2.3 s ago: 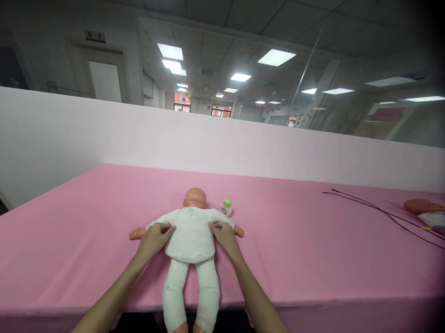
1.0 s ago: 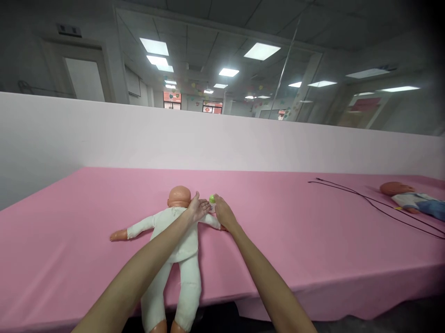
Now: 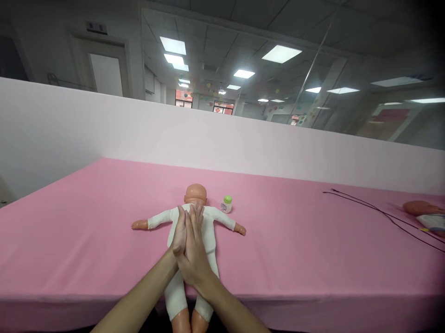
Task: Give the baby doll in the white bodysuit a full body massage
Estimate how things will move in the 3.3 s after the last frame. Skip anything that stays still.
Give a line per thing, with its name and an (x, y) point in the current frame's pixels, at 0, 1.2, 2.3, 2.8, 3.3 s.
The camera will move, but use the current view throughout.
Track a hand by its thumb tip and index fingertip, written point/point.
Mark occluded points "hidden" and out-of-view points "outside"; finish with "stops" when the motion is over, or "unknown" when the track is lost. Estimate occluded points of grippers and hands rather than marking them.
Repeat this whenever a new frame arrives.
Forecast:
left hand: (183, 210)/(201, 202) (187, 214)/(188, 219) (191, 228)/(189, 237) (201, 242)/(192, 256) (186, 212)/(190, 215)
right hand: (182, 232)/(190, 203) (202, 215)/(200, 219) (200, 229)/(196, 237) (202, 244)/(196, 252) (201, 213)/(198, 213)

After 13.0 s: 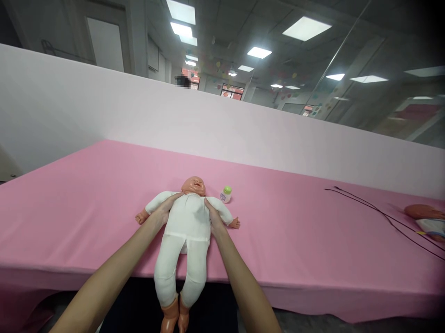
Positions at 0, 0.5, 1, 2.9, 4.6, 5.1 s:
baby doll in white bodysuit: hidden (191, 223) (191, 227) (189, 217) (194, 215) (194, 214)

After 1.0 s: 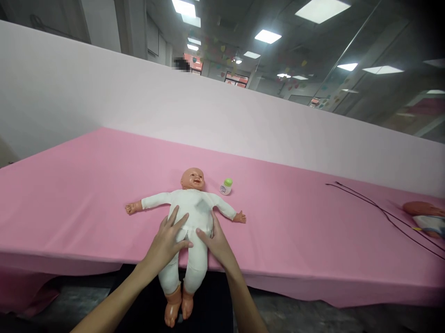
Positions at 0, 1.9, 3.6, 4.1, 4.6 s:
baby doll in white bodysuit: (191, 217) (189, 208) (193, 206) stops
right hand: (197, 228)/(207, 206) (192, 197)/(198, 173) (204, 163)/(198, 166) (198, 164)/(196, 163) (197, 164)/(198, 162)

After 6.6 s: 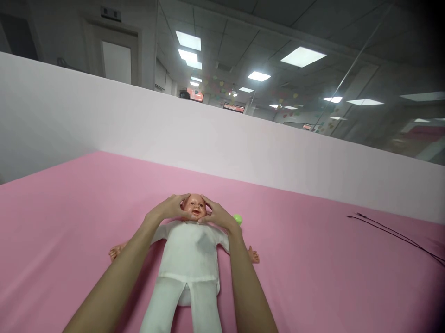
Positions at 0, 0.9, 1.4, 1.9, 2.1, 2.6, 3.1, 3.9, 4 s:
left hand: (194, 216)/(194, 206) (189, 216)/(183, 205) (152, 240)/(150, 225) (135, 231)/(132, 225) (155, 226)/(154, 224) (163, 237)/(167, 233) (160, 229)/(160, 226) (145, 221)/(143, 222) (160, 229)/(157, 227)
right hand: (198, 221)/(200, 194) (197, 212)/(199, 203) (234, 250)/(234, 242) unknown

